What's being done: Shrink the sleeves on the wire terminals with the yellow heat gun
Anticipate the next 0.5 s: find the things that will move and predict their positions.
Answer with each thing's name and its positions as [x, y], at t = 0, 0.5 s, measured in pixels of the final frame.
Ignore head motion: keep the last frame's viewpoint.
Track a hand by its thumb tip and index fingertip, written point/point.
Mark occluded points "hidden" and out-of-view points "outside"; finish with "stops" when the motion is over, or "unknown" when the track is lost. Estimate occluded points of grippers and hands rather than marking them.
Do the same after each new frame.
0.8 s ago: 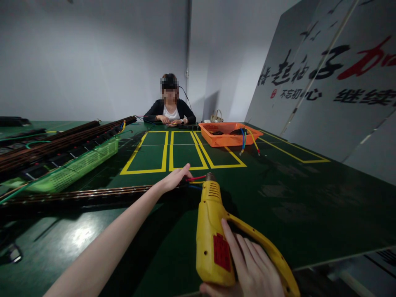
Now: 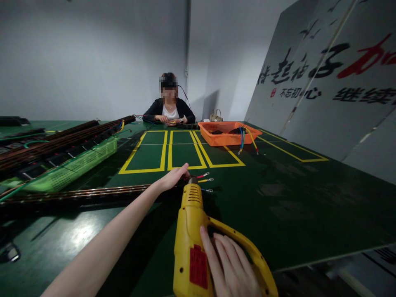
yellow heat gun: [193, 243] [212, 232]
right hand: [213, 266]/[204, 231] [201, 285]/[223, 222]

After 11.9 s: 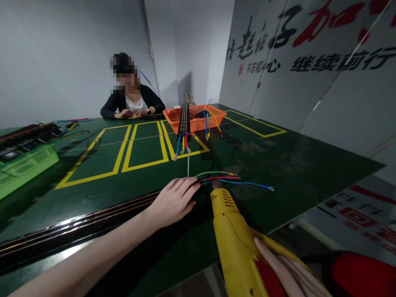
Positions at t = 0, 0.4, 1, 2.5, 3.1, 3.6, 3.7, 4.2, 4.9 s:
yellow heat gun: hidden hidden [218, 231] [230, 227] [221, 224] [241, 211] [244, 210] [238, 211] [216, 217]
long black busbar with colored wires: [99, 224] [115, 206] [113, 204] [106, 207] [108, 206] [106, 205] stops
left hand: [192, 199]/[198, 185] [195, 177]/[199, 168] [191, 177]/[200, 168] [192, 176]/[198, 166] [186, 177]/[189, 165] [186, 174]/[188, 163] stops

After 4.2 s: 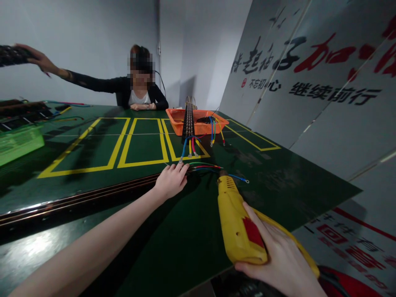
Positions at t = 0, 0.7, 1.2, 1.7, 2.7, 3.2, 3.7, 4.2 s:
yellow heat gun: [239, 223] [219, 228] [241, 220] [249, 217] [210, 230] [222, 222] [245, 212] [233, 217]
right hand: [239, 258]/[250, 203] [217, 282]/[230, 206] [244, 254]/[250, 200] [250, 242]/[258, 198] [207, 296]/[218, 207] [225, 271]/[233, 202] [246, 236]/[254, 195] [232, 248]/[244, 199]

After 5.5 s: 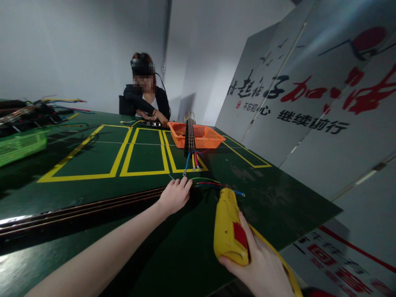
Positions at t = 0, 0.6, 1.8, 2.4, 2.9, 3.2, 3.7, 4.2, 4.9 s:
yellow heat gun: [230, 229] [218, 240] [235, 229] [219, 243] [225, 234] [234, 226] [230, 230] [218, 243] [226, 234]
long black busbar with colored wires: [102, 210] [108, 212] [112, 210] stops
right hand: [226, 252]/[244, 212] outside/[231, 222] [230, 264]/[247, 213] outside/[234, 226] [218, 278]/[238, 217] [223, 252]/[249, 212] [221, 265]/[245, 215] outside/[229, 226] [219, 269]/[240, 217]

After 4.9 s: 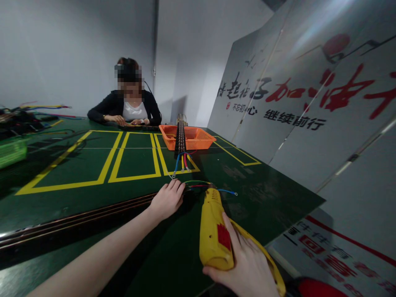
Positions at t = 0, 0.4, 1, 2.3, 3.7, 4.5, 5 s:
yellow heat gun: [216, 231] [217, 228] [203, 241] [198, 241] [211, 232] [215, 226] [221, 221]
right hand: [210, 266]/[228, 213] [209, 257]/[230, 210] outside/[215, 221] outside/[208, 222] [204, 283]/[222, 215] [209, 267]/[225, 210] [216, 254]/[231, 206]

